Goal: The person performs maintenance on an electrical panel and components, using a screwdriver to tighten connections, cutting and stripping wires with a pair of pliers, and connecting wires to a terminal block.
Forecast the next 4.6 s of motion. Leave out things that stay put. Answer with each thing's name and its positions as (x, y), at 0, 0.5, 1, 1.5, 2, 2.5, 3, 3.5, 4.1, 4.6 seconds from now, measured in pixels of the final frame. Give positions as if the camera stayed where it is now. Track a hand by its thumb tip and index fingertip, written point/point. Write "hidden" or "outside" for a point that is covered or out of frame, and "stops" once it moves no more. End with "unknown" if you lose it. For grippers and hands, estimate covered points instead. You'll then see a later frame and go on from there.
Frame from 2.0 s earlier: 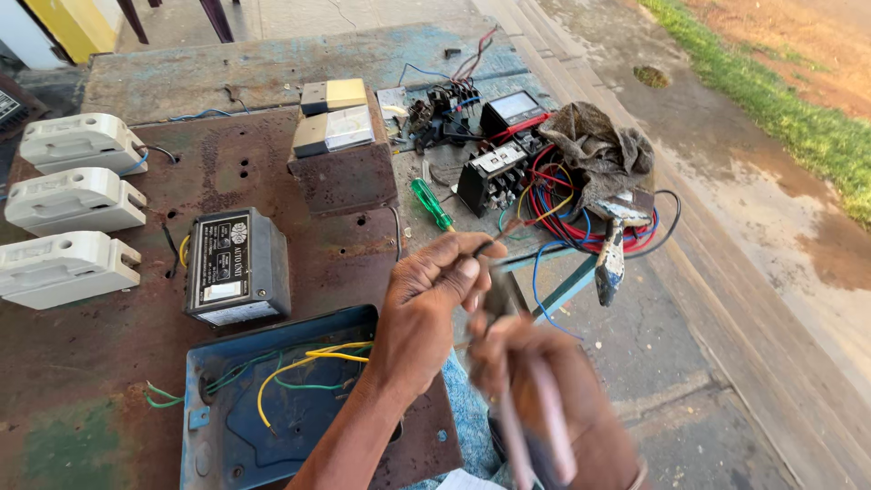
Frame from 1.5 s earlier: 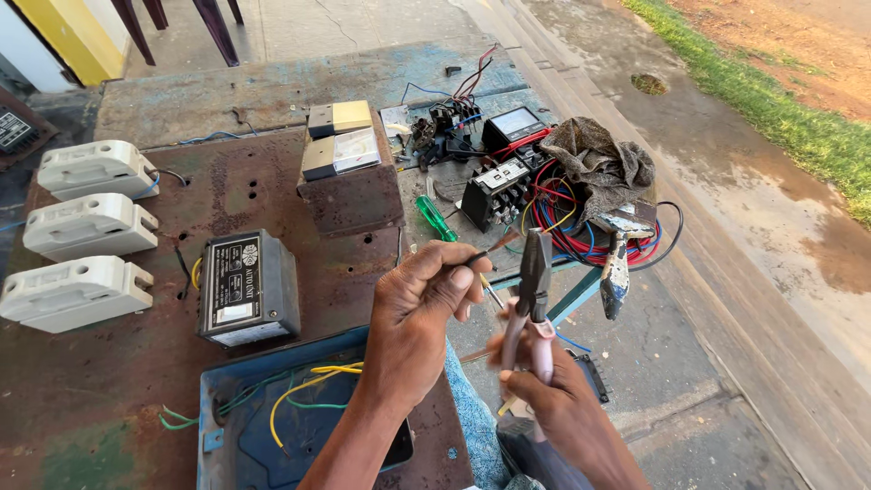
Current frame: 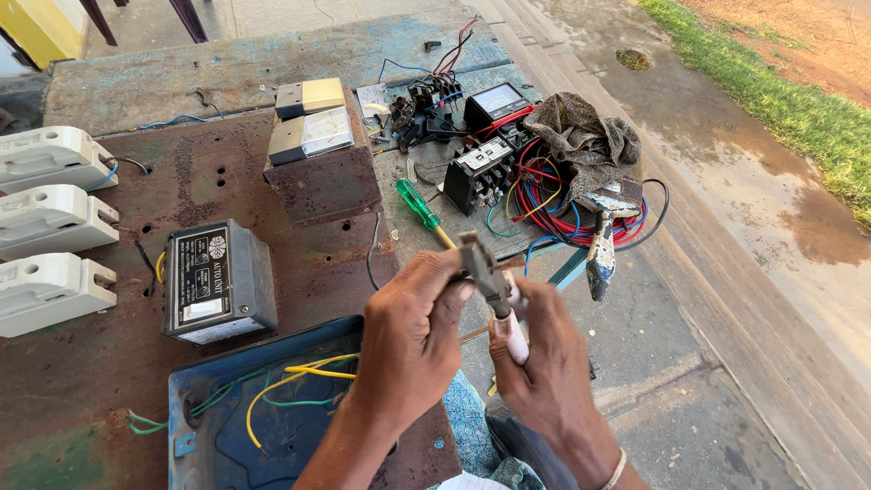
pink-handled pliers: (501, 308) (489, 312) (477, 309) (475, 302) (472, 307) (470, 348) (536, 356) (512, 385) (650, 404) (472, 282)
black wire with stripped copper end: (374, 272) (382, 254) (356, 270) (380, 236) (346, 266) (350, 272) (419, 287) (389, 197) (476, 263) (371, 214)
left hand: (470, 283)/(486, 268) (458, 274)/(471, 271) (447, 281)/(448, 276) (439, 271)/(450, 276) (440, 292)/(440, 278) (449, 286)/(448, 277) (379, 258)/(423, 266) (409, 201)/(420, 209) (393, 194)/(412, 205) (379, 264)/(390, 233)
right hand: (494, 326)/(514, 277) (478, 347)/(477, 280) (452, 364)/(450, 310) (474, 318)/(477, 271) (458, 364)/(452, 312) (500, 265)/(428, 308) (524, 303)/(514, 272) (461, 387)/(482, 365) (696, 265)/(672, 314) (439, 253)/(442, 239)

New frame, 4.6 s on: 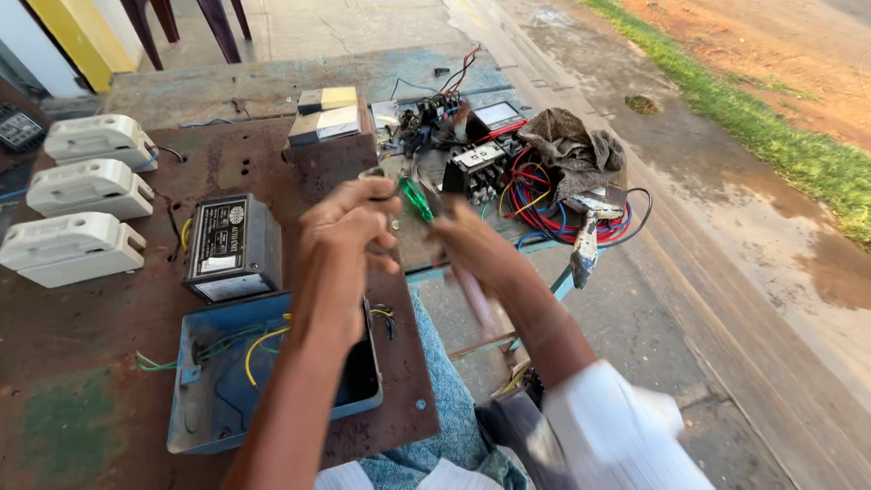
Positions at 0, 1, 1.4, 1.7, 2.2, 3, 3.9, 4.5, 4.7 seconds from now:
pink-handled pliers: (460, 261) (386, 201) stops
black wire with stripped copper end: (376, 174) (342, 225) (346, 224) (343, 224) (358, 211) (360, 203) (336, 225) stops
left hand: (379, 214)/(390, 193) (383, 273)/(384, 242) (387, 250)/(390, 248) (383, 243)/(383, 244) (378, 241)/(386, 239) (356, 225)/(365, 233) (395, 262)/(403, 262) (393, 267)/(399, 256) (383, 279)/(408, 252)
right hand: (432, 231)/(436, 225) (422, 236)/(411, 226) (402, 240)/(399, 231) (416, 231)/(405, 231) (412, 245)/(402, 242) (396, 254)/(388, 250) (411, 266)/(419, 229) (428, 252)/(415, 267) (399, 289)/(427, 226)

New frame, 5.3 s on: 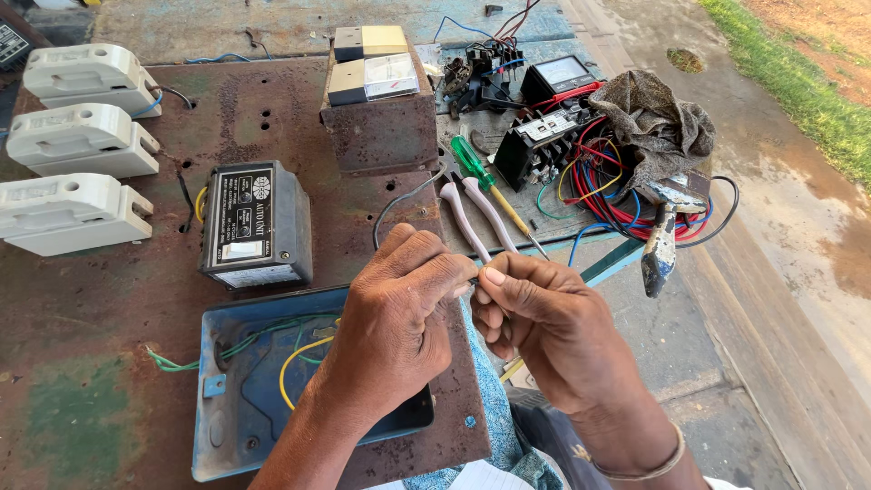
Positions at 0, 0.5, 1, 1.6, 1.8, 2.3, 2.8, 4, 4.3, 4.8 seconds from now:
pink-handled pliers: (465, 201) (465, 201) (465, 201) (465, 201) (465, 201) (465, 201) (465, 201) (543, 295) (530, 297) (526, 302)
left hand: (431, 298)/(466, 272) (423, 297)/(462, 267) (430, 293)/(462, 275) (446, 281)/(458, 269) (434, 277)/(449, 267) (441, 267)/(451, 259) (434, 271)/(443, 263) (423, 245)/(432, 253) (426, 245)/(435, 253) (430, 260)/(436, 258)
right hand: (486, 280)/(484, 275) (463, 288)/(479, 261) (489, 269)/(470, 302) (469, 270)/(483, 270) (493, 259)/(467, 290) (456, 276)/(474, 250) (492, 255)/(465, 269) (560, 364)/(551, 277) (568, 357)/(550, 259) (576, 362)/(562, 284)

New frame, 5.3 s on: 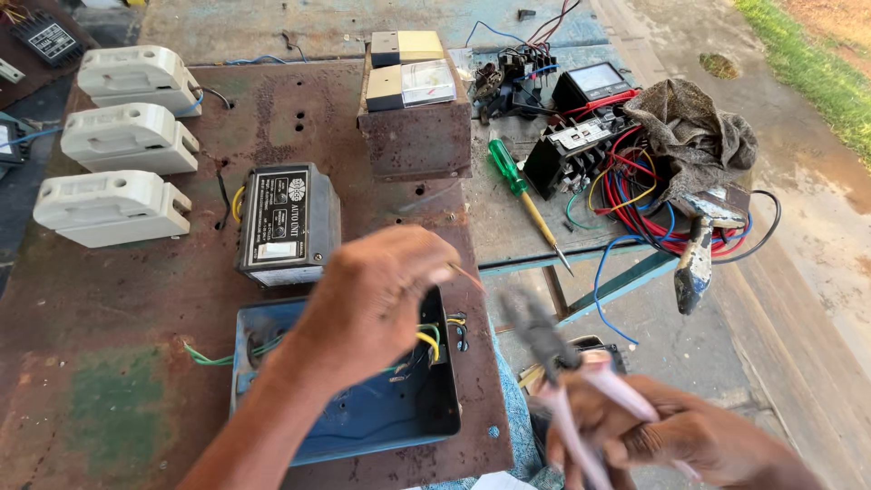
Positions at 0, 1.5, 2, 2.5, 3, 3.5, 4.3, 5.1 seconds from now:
pink-handled pliers: (565, 374) (522, 257) (482, 210) stops
black wire with stripped copper end: (455, 268) (428, 204) (426, 211) (417, 226) (413, 219) (424, 216) (434, 206) (440, 209)
left hand: (443, 271)/(459, 272) (436, 243)/(445, 252) (453, 258)/(466, 258) (470, 270)/(476, 271) (469, 263)/(469, 256) (466, 262)/(467, 257) (459, 252)/(459, 244) (466, 264)/(481, 271)
right hand: (620, 432)/(586, 358) (520, 307)/(537, 294) (483, 279)/(483, 239) (499, 270)/(495, 249) (495, 288)/(492, 253) (481, 270)/(477, 253) (473, 260)/(470, 242) (497, 244)/(472, 237)

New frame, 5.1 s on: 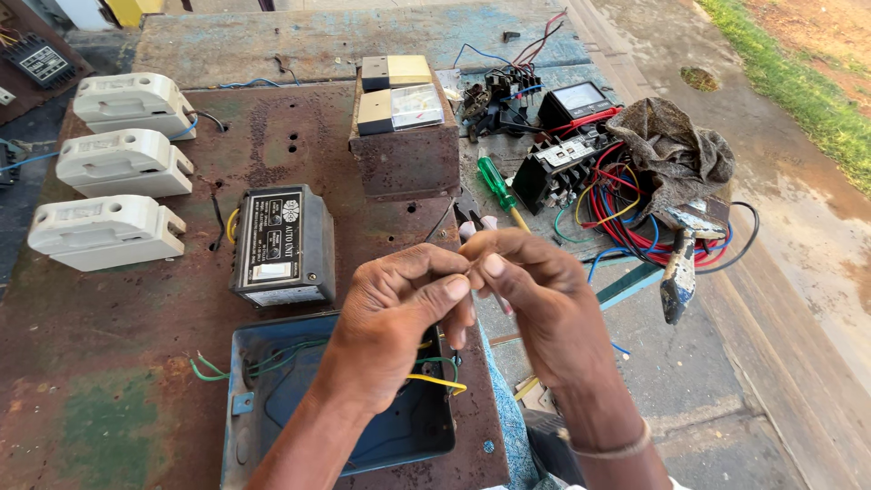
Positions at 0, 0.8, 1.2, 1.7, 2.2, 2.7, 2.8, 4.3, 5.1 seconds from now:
black wire with stripped copper end: (435, 229) (430, 228) (437, 226) (443, 220) (446, 303) (442, 305) (443, 297) (447, 226) (446, 225)
left hand: (462, 281)/(476, 287) (464, 267)/(476, 267) (464, 264)/(473, 268) (466, 269)/(473, 260) (448, 253)/(452, 249) (456, 245)/(460, 247) (446, 241)/(450, 243) (470, 276)/(477, 279) (482, 271)/(490, 272)
right hand: (491, 261)/(467, 255) (484, 271)/(479, 264) (477, 279)/(481, 260) (482, 278)/(483, 264) (478, 275)/(475, 265) (470, 278)/(474, 267) (472, 280)/(472, 268) (489, 282)/(501, 258) (502, 274)/(498, 264)

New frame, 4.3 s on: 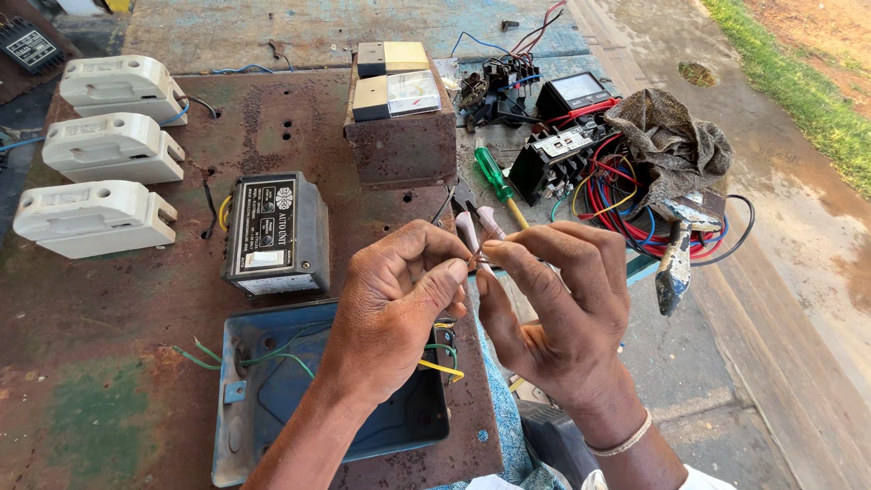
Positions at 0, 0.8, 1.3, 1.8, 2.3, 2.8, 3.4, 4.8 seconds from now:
black wire with stripped copper end: (440, 214) (438, 212) (435, 213) (436, 213) (435, 216) (435, 216) (429, 216) (408, 235)
left hand: (463, 265)/(470, 268) (474, 259)/(482, 261) (466, 260)/(472, 261) (462, 257)/(466, 263) (469, 262)/(470, 265) (464, 262)/(466, 267) (463, 264)/(465, 275) (475, 286)/(476, 280)
right hand: (482, 270)/(493, 245) (495, 262)/(491, 253) (498, 255)/(496, 246) (501, 279)/(533, 241) (473, 270)/(486, 261) (512, 282)/(523, 236) (507, 271)/(478, 296) (493, 294)/(491, 268)

